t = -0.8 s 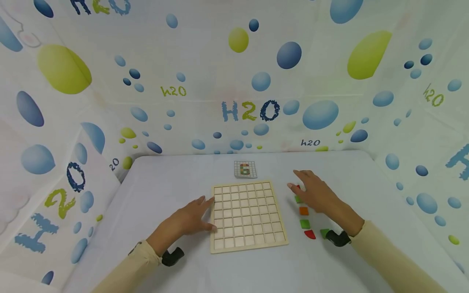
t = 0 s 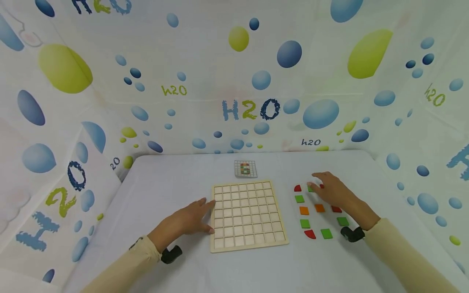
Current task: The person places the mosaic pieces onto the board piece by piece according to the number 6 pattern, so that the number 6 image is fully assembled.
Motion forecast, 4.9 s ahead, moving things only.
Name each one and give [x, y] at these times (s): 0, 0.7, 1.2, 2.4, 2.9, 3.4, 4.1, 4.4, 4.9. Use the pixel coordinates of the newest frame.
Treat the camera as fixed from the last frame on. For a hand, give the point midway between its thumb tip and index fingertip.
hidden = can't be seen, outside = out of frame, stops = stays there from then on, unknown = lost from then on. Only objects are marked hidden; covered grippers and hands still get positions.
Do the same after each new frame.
red quarter-circle mosaic piece: [322, 186] [322, 186] [322, 186] [323, 186] [322, 186] [311, 181] [279, 183] [268, 188] [256, 192]
right hand: [304, 181] [313, 185] [316, 188] [317, 189] [317, 188] [305, 183] [273, 185] [261, 190] [249, 194]

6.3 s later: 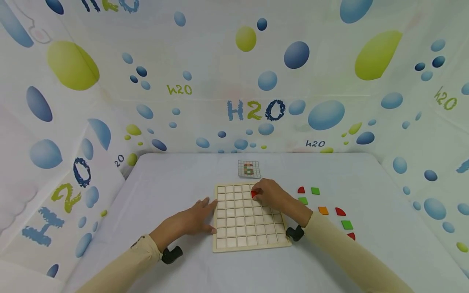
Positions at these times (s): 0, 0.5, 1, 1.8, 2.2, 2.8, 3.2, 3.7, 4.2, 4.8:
green square mosaic piece: [315, 190] [315, 190] [315, 190] [315, 190] [315, 190] [315, 191] [315, 190] [308, 187] [287, 187] [262, 191]
right hand: [247, 196] [256, 185] [288, 174] [311, 188] [310, 192] [309, 191] [309, 191] [303, 187] [282, 187] [258, 191]

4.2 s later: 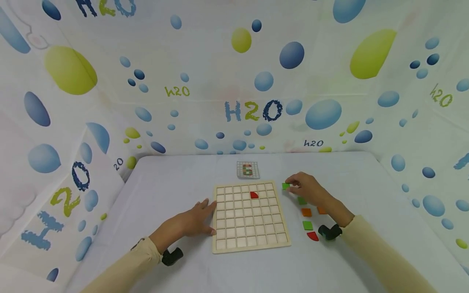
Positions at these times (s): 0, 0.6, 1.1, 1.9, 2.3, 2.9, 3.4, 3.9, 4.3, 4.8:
green square mosaic piece: [286, 186] [261, 191] [250, 195] [245, 195] stops
right hand: [281, 187] [257, 191] [243, 196] [242, 200] [241, 198] [269, 180] [293, 183] [294, 189] stops

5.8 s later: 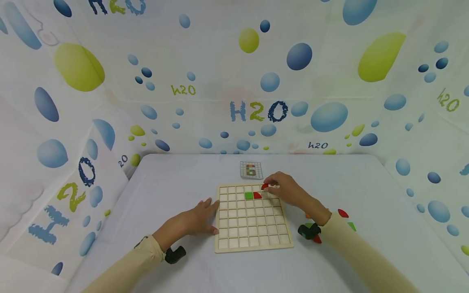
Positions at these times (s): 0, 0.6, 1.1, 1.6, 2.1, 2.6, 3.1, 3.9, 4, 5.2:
red quarter-circle mosaic piece: [265, 186] [244, 192] [241, 196] stops
right hand: [259, 187] [239, 193] [235, 197] [235, 198] [233, 198] [234, 198] [248, 190] [290, 192] [294, 195] [299, 202]

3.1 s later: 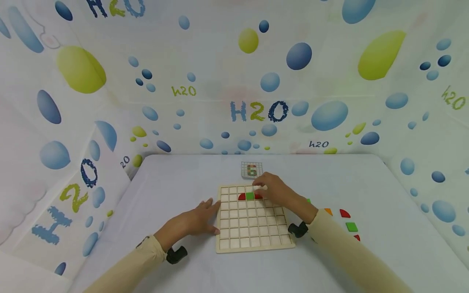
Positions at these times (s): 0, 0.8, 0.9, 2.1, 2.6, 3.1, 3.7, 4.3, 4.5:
green square mosaic piece: [308, 200] [308, 200] [308, 200] [307, 202] [306, 201] [293, 198] [267, 198] [250, 201] [247, 202]
right hand: [248, 190] [291, 192] [295, 195] [300, 202] [300, 201] [287, 199] [261, 198] [243, 201] [239, 204]

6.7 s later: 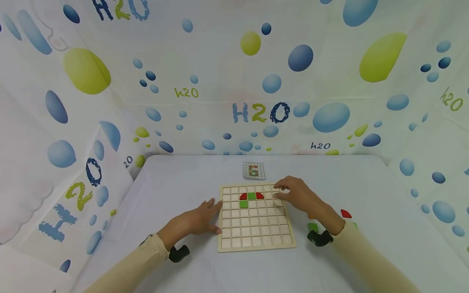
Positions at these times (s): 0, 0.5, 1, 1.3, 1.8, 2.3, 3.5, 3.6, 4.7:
red quarter-circle mosaic piece: [346, 214] [346, 214] [346, 214] [346, 214] [345, 213] [345, 213] [322, 201] [319, 200] [268, 207]
right hand: [268, 192] [302, 193] [328, 204] [337, 210] [339, 213] [339, 214] [315, 203] [311, 202] [260, 209]

